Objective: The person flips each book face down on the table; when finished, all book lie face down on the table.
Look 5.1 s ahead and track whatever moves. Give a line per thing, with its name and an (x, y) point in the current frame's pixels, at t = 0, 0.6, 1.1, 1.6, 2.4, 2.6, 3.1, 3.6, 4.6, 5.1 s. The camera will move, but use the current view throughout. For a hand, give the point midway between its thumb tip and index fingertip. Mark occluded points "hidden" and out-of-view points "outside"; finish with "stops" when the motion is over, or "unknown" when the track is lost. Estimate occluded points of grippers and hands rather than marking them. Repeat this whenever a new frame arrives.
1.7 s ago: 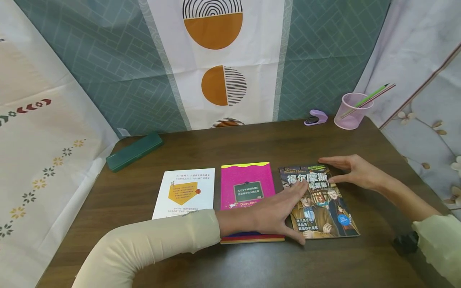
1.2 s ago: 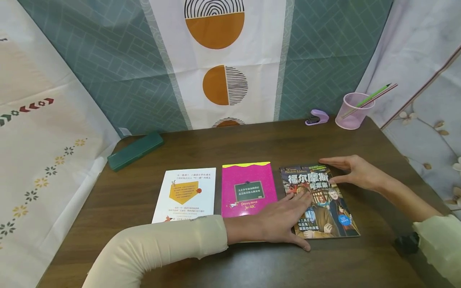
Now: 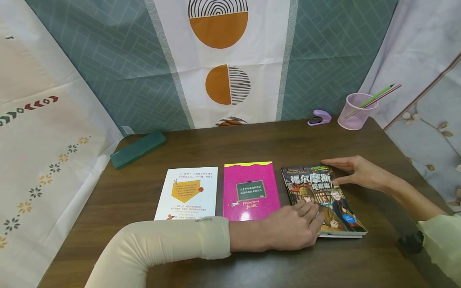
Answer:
black illustrated detective book: (323, 198) (324, 185) (323, 178) (322, 172) (312, 164) (312, 163) (308, 158) (306, 157) (309, 164) (306, 170)
left hand: (322, 223) (315, 199) (306, 184) (300, 179) (290, 161) (289, 161) (278, 156) (270, 158) (274, 181) (277, 194)
right hand: (325, 172) (326, 171) (328, 176) (334, 177) (333, 167) (335, 166) (340, 161) (342, 153) (342, 138) (333, 136)

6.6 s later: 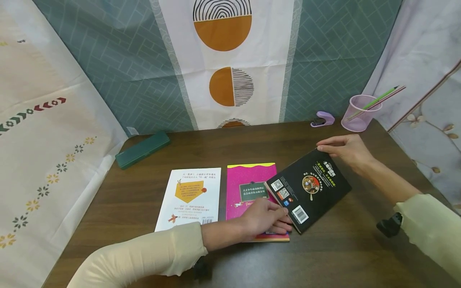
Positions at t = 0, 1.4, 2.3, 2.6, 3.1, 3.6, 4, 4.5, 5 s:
black illustrated detective book: (308, 189) (312, 193) (312, 193) (312, 193) (312, 193) (312, 194) (312, 195) (314, 195) (317, 197)
left hand: (290, 215) (277, 181) (281, 188) (282, 190) (283, 192) (284, 197) (285, 203) (291, 214) (297, 219)
right hand: (316, 145) (330, 170) (335, 185) (334, 185) (334, 185) (334, 183) (335, 180) (335, 177) (333, 175)

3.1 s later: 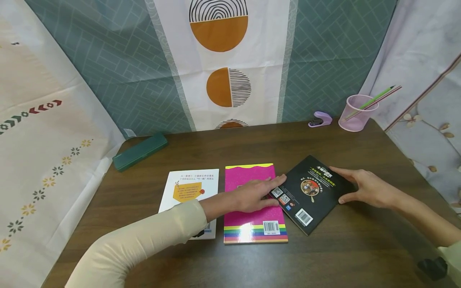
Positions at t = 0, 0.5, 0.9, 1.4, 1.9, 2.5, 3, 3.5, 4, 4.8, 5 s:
black illustrated detective book: (310, 194) (309, 195) (310, 195) (312, 195) (315, 197) (318, 201) (319, 202) (318, 202) (318, 202) (317, 203) (313, 203)
left hand: (281, 193) (282, 197) (283, 204) (289, 214) (295, 219) (301, 229) (299, 228) (229, 190) (192, 201) unknown
right hand: (332, 185) (332, 183) (332, 180) (332, 177) (331, 175) (329, 175) (328, 176) (314, 184) (310, 198) (311, 205) (308, 206)

